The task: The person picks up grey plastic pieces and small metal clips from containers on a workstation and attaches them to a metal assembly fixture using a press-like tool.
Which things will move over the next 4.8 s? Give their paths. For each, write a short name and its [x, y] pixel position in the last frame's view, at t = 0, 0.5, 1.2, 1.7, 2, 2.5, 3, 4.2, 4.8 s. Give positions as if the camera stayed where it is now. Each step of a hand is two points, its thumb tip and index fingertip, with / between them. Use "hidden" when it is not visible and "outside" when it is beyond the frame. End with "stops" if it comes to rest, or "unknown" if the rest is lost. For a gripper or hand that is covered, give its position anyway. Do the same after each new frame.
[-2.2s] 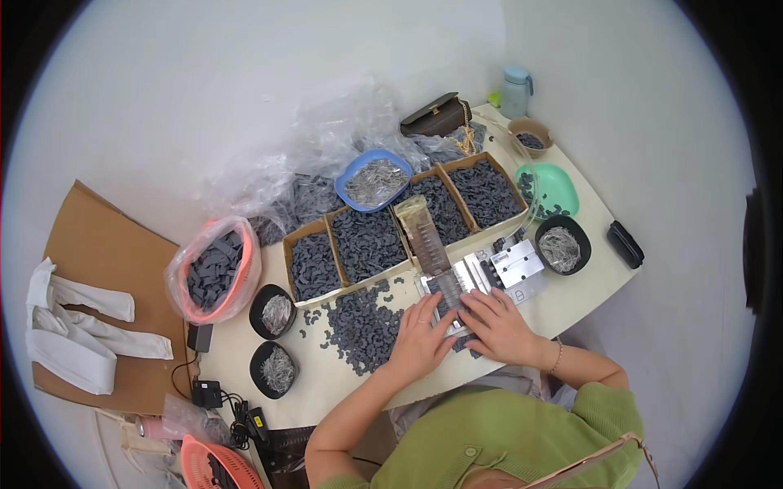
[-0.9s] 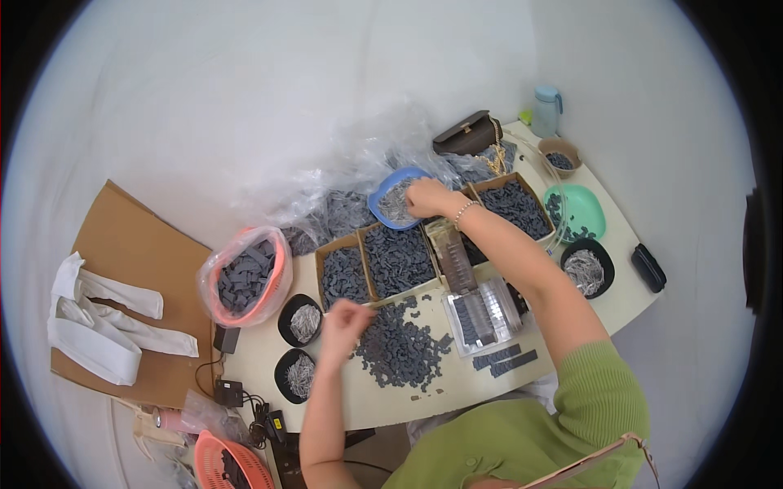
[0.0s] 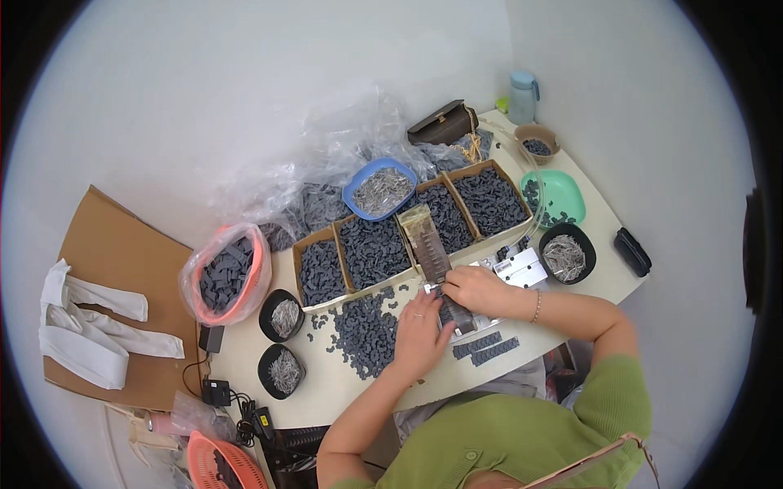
hinged brown metal fixture lid: [426, 242] [426, 242] [426, 242] [426, 242] [426, 242] [426, 242] [429, 244] [435, 264] [427, 242]
grey plastic link strip: [445, 312] [445, 312] [445, 312] [445, 312] [445, 312] [445, 312] [445, 312] [445, 312] [390, 278]
left hand: [450, 326]/[439, 297] [461, 326]/[442, 290] [466, 347]/[452, 308] [468, 343]/[455, 306] [466, 345]/[454, 308] [466, 356]/[447, 317] [464, 333]/[441, 297] [444, 340]/[443, 324] [370, 279]/[366, 278]
right hand: [456, 296]/[452, 290] [470, 300]/[455, 287] [475, 316]/[461, 298] [473, 306]/[458, 290] [476, 311]/[462, 298] [475, 316]/[462, 298] [434, 235]/[424, 209] [446, 264]/[435, 244] [492, 206]/[487, 203]

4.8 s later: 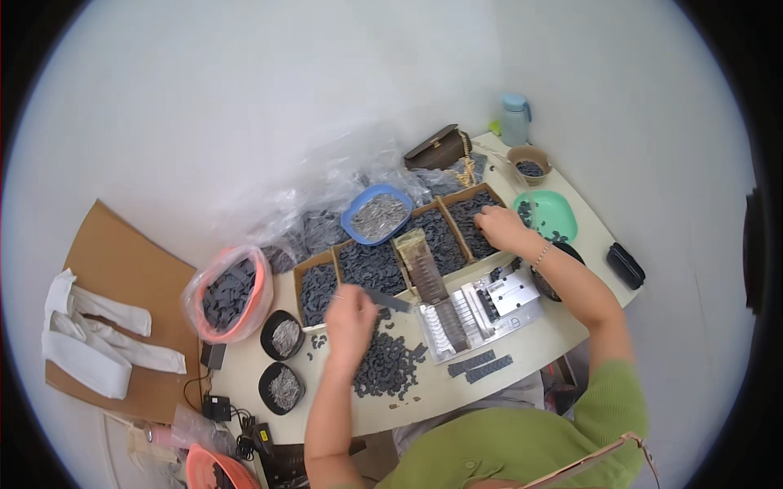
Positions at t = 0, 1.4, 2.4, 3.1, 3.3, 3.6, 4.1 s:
left hand: [366, 300]/[362, 300] [444, 369]/[450, 353] [411, 306]/[412, 300] [438, 345]/[441, 334] [438, 344]/[440, 335] [439, 353]/[445, 339] [441, 361]/[449, 345]
right hand: [485, 228]/[481, 225] [454, 342]/[449, 337] [444, 254]/[444, 254] [444, 250]/[444, 250] [444, 254]/[442, 250] [449, 287]/[439, 282] [456, 327]/[448, 325]

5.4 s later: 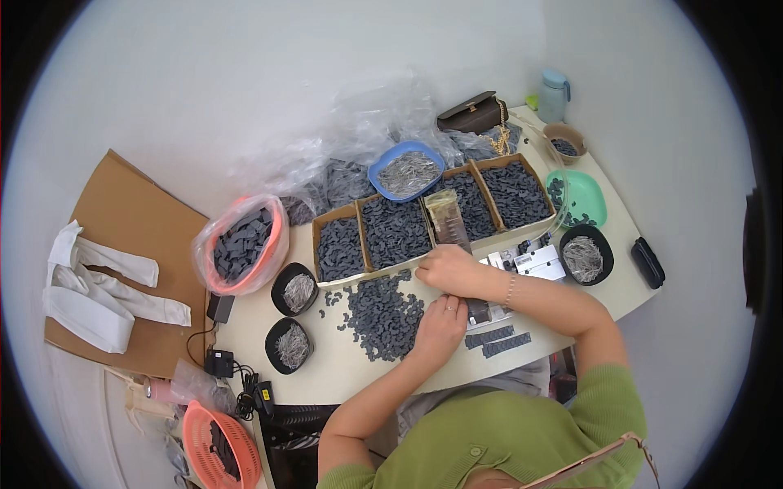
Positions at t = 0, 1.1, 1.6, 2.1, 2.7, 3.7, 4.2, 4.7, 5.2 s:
pile of curved grey plastic pieces: [384, 318] [384, 318] [389, 320] [385, 303] stops
left hand: [456, 316]/[461, 299] [467, 324]/[461, 304] [405, 366]/[362, 317] [426, 337]/[389, 289] [420, 342]/[420, 325] [428, 333]/[428, 329] [445, 298]/[443, 295] [442, 308]/[448, 302] [438, 311]/[446, 303]
right hand: [431, 280]/[428, 275] [465, 294]/[467, 287] [428, 308]/[420, 303] [467, 285]/[457, 282] [467, 293]/[458, 285] [434, 303]/[430, 301] [465, 282]/[462, 277] [463, 292]/[462, 287] [465, 292]/[462, 286]

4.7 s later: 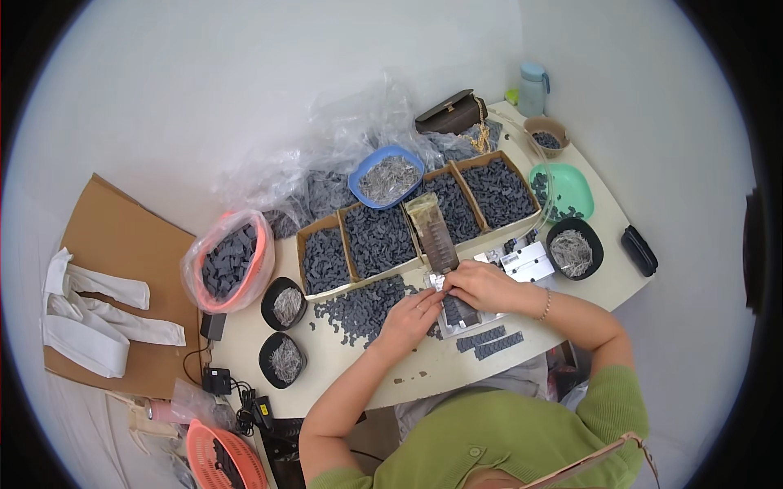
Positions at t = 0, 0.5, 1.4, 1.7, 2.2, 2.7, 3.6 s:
left hand: [431, 313]/[437, 306] [428, 315]/[435, 307] [449, 309]/[447, 292] [450, 313]/[444, 290] [451, 317]/[443, 292] [451, 319]/[442, 292] [285, 344]/[276, 335]
right hand: [452, 295]/[450, 290] [454, 295]/[450, 289] [453, 291]/[448, 283] [479, 275]/[467, 266] [564, 216]/[566, 202] [559, 184]/[557, 181] [568, 198]/[567, 195]

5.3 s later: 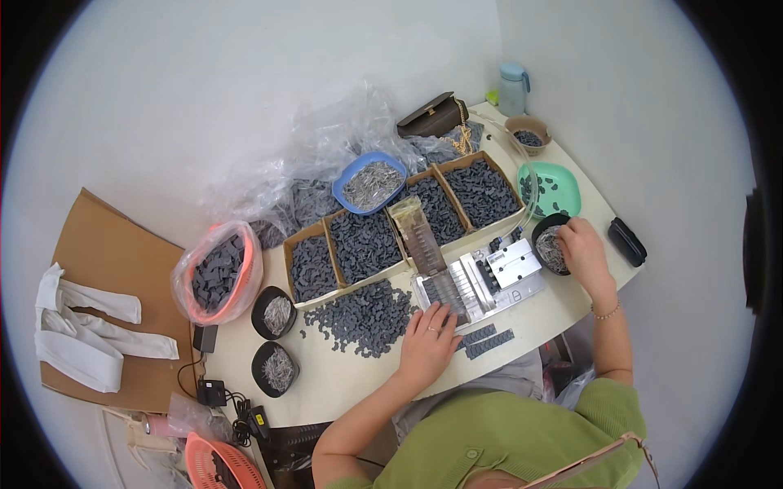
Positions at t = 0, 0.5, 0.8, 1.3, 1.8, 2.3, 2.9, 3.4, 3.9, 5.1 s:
left hand: [457, 338]/[453, 315] [386, 319]/[362, 291] [291, 320]/[284, 313] [279, 320]/[278, 317] [263, 327]/[265, 323] [438, 313]/[441, 306] [436, 322]/[439, 301] [442, 316]/[426, 287] [452, 314]/[432, 281] [460, 333]/[440, 294]
right hand: [560, 244]/[561, 238] [465, 313]/[459, 309] [471, 319]/[454, 308] [384, 197]/[382, 193] [382, 198]/[385, 192] [388, 177]/[387, 173] [445, 281]/[442, 274] [454, 291]/[445, 277] [460, 293]/[449, 277] [470, 306]/[452, 290]

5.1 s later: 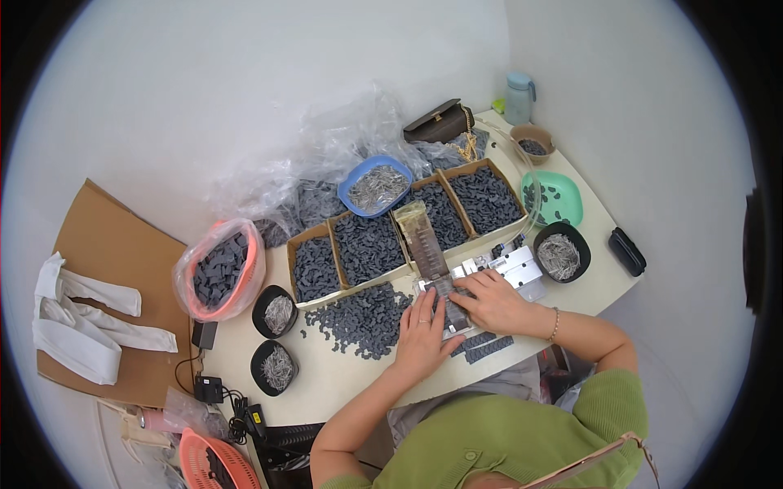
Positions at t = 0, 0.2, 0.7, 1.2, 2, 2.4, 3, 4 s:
hinged brown metal fixture lid: [421, 240] [421, 240] [421, 240] [421, 240] [446, 301] [447, 299] [421, 240] [421, 240]
left hand: [460, 338]/[442, 299] [462, 343]/[449, 305] [432, 339]/[451, 302] [435, 331]/[439, 296] [418, 334]/[409, 308] [419, 341]/[412, 318] [442, 336]/[441, 327] [401, 292]/[402, 283]
right hand: [471, 311]/[454, 294] [467, 304]/[452, 292] [454, 301]/[453, 292] [393, 190]/[399, 183] [465, 351]/[455, 342] [466, 336]/[455, 330] [474, 195]/[465, 189] [485, 211]/[480, 199]

